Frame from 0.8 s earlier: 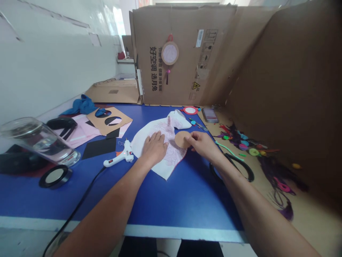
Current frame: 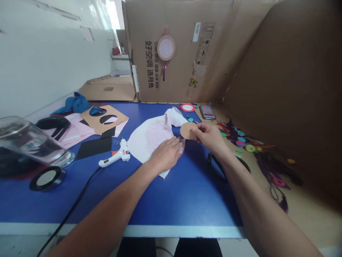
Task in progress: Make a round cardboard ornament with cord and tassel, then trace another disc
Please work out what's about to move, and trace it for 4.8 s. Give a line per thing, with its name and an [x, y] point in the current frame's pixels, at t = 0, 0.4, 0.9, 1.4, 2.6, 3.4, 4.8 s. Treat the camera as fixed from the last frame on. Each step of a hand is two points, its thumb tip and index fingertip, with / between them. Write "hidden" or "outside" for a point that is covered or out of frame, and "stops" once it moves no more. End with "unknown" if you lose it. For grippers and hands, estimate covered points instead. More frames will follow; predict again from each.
brown cardboard disc: [189, 131] [187, 131] [180, 135] [174, 138] [173, 147] [173, 149] [172, 150]
left hand: [181, 151]/[184, 143] [185, 155]/[187, 143] [167, 135]/[170, 133] [167, 137]/[170, 138] [162, 139]/[165, 137] stops
right hand: [192, 129]/[193, 132] [191, 130]/[192, 132] [184, 134]/[185, 134] [178, 139]/[181, 139] [180, 145]/[178, 146] [180, 147]/[178, 148] [179, 147]/[176, 148]

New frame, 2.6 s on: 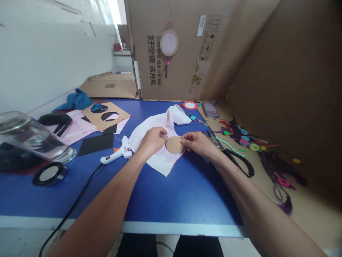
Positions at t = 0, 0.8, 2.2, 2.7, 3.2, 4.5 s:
left hand: [164, 137]/[167, 135] [164, 138]/[167, 135] [164, 139]/[167, 136] [162, 137]/[166, 135] [162, 134]/[167, 133] [169, 156]/[181, 151]
right hand: [182, 143]/[180, 143] [182, 145]/[180, 146] [181, 145]/[178, 146] [185, 141]/[181, 141] [190, 138]/[185, 138] [189, 139]/[184, 140]

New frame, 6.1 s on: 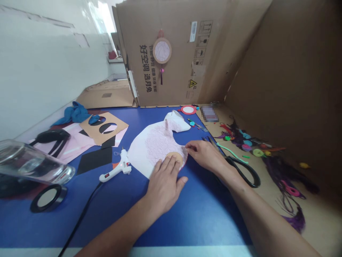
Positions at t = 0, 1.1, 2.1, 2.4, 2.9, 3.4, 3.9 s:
left hand: [186, 176]/[181, 162] [185, 176]/[181, 164] [186, 176]/[182, 165] [184, 175]/[182, 165] [179, 173]/[182, 165] [178, 174]/[182, 166] [183, 177]/[182, 165]
right hand: [188, 149]/[185, 150] [184, 152]/[178, 154] [187, 155]/[178, 152] [192, 157]/[182, 156] [193, 163]/[183, 162] [190, 168]/[180, 168] [190, 159]/[178, 158]

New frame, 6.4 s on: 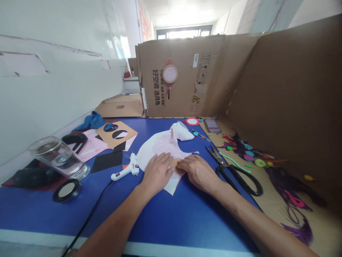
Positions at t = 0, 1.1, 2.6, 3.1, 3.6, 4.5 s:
green pen: [200, 136] [200, 136] [200, 136] [200, 136] [203, 130] [206, 121]
left hand: [170, 167]/[174, 159] [176, 177]/[175, 161] [169, 173]/[181, 173] [170, 172]/[184, 171] [169, 174]/[182, 173] [168, 174]/[180, 173]
right hand: [186, 168]/[182, 174] [186, 170]/[182, 174] [194, 166]/[184, 168] unknown

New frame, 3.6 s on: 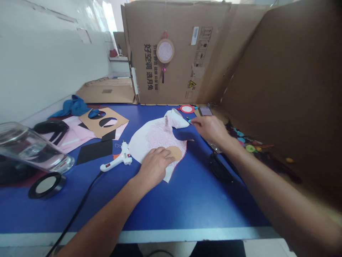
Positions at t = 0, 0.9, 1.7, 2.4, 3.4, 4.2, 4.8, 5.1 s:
green pen: [197, 118] [200, 109] [186, 128] [177, 136] stops
right hand: [195, 126]/[189, 124] [200, 115]/[198, 110] [180, 128]/[180, 133] [170, 139]/[175, 146] stops

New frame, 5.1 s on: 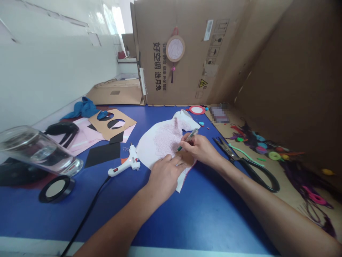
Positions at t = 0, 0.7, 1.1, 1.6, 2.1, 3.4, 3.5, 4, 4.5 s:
green pen: [188, 140] [189, 139] [191, 139] [192, 138] [190, 139] [193, 138] [194, 138] stops
right hand: [181, 143]/[186, 150] [182, 142]/[185, 149] [184, 141]/[187, 147] [185, 140]/[188, 146] [183, 141]/[187, 148] [187, 141]/[189, 146] [188, 141]/[189, 145] stops

